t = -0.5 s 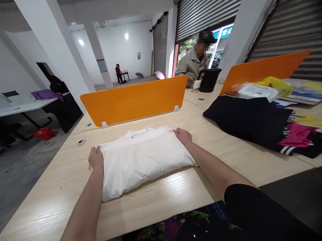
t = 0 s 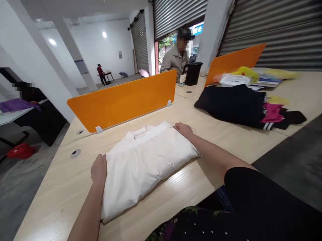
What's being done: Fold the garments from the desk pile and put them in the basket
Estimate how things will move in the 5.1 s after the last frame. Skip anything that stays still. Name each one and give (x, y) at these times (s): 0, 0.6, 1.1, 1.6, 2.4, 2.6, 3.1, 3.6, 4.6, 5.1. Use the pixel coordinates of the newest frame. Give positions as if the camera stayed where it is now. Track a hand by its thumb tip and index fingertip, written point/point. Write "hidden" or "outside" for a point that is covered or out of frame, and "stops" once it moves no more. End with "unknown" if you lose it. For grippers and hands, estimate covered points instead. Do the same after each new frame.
white zip jacket: (143, 166) (146, 174) (150, 172) (146, 168) (148, 165) (150, 165) (147, 163) (147, 167) (150, 174) (150, 171)
left hand: (104, 156)/(104, 161) (101, 159)/(101, 163) (99, 198)/(97, 201) (126, 159)/(127, 156) (132, 153)/(128, 151) (135, 154)/(128, 156) (129, 147)/(127, 152) (146, 157)/(145, 149) (127, 167)/(123, 159) (135, 162)/(129, 153)
right hand: (175, 127)/(175, 129) (181, 131)/(182, 135) (198, 141)/(198, 144) (167, 136)/(166, 136) (151, 146)/(154, 141) (151, 142)/(154, 141) (146, 141)/(149, 141) (147, 142)/(148, 141) unknown

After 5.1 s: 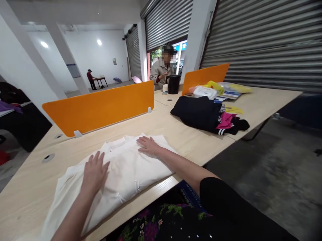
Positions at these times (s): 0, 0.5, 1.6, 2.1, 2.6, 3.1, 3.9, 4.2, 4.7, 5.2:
white zip jacket: (121, 173) (119, 174) (117, 184) (123, 191) (117, 185) (127, 181) (122, 184) (123, 184) (124, 179) (130, 200)
left hand: (106, 165)/(103, 156) (122, 172)/(122, 162) unknown
right hand: (139, 148)/(137, 140) (159, 149)/(156, 151) (89, 184)/(88, 179) (104, 180)/(101, 171) (104, 163)/(100, 154) (109, 168)/(105, 161) (107, 166)/(103, 159) (108, 166)/(104, 159) (110, 166)/(106, 159) (134, 179)/(134, 173)

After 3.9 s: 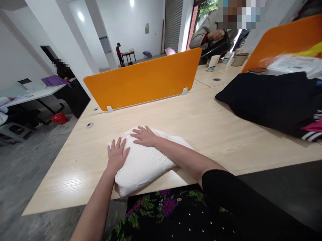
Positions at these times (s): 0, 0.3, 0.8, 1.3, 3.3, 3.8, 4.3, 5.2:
white zip jacket: (145, 161) (146, 161) (148, 158) (152, 177) hidden hidden hidden hidden
navy blazer: (269, 100) (269, 100) (269, 100) (269, 100) (269, 100) (269, 94) (269, 88) (159, 127)
left hand: (128, 149)/(125, 140) (126, 149)/(124, 142) (129, 166)/(126, 159) (126, 178)/(120, 170) unknown
right hand: (133, 142)/(130, 135) (134, 142)/(131, 136) (136, 143)/(132, 136) (159, 161)/(158, 155) (200, 148)/(196, 147) unknown

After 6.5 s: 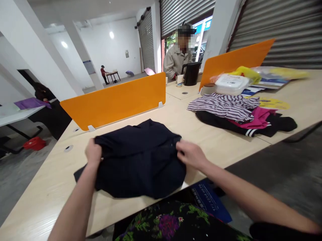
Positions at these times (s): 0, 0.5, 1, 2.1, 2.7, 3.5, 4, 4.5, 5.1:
navy blazer: (137, 161) (127, 163) (133, 162) (138, 172) (141, 160) (126, 146) (129, 146) (136, 155) (134, 159)
left hand: (98, 145)/(101, 144) (89, 178)/(90, 160) (92, 180)/(91, 179) (75, 179)/(73, 176) (113, 150)/(111, 147) (121, 190)/(116, 172) (81, 202)/(88, 183) (88, 214)/(101, 194) (111, 215)/(114, 202)
right hand: (180, 151)/(179, 152) (162, 151)/(161, 140) (185, 140)/(182, 141) (199, 130)/(199, 126) (170, 124)/(166, 118) (148, 168)/(147, 154) (185, 130)/(185, 128) (180, 151)/(176, 148) (162, 201)/(153, 185)

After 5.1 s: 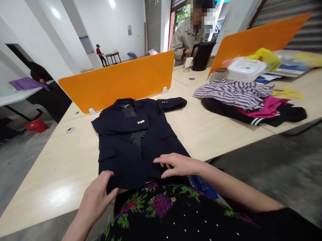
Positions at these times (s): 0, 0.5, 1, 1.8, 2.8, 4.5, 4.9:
right hand: (161, 178)/(153, 165) (182, 164)/(171, 164) (141, 182)/(142, 182) (176, 173)/(164, 165) (170, 166)/(162, 162) (140, 148)/(140, 149) (146, 123)/(146, 123)

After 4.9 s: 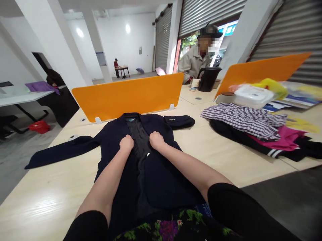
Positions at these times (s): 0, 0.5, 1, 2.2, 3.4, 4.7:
navy blazer: (141, 161) (141, 164) (143, 162) (144, 165) (138, 163) (143, 167)
left hand: (130, 139)/(129, 139) (128, 132)/(128, 133) (141, 165)/(140, 155) (130, 188)/(130, 187) (157, 211)/(163, 190) (123, 191)/(124, 175)
right hand: (153, 138)/(152, 137) (145, 131)/(144, 132) (143, 141)/(142, 132) (160, 208)/(159, 204) (143, 133)/(139, 133) (138, 175)/(134, 162)

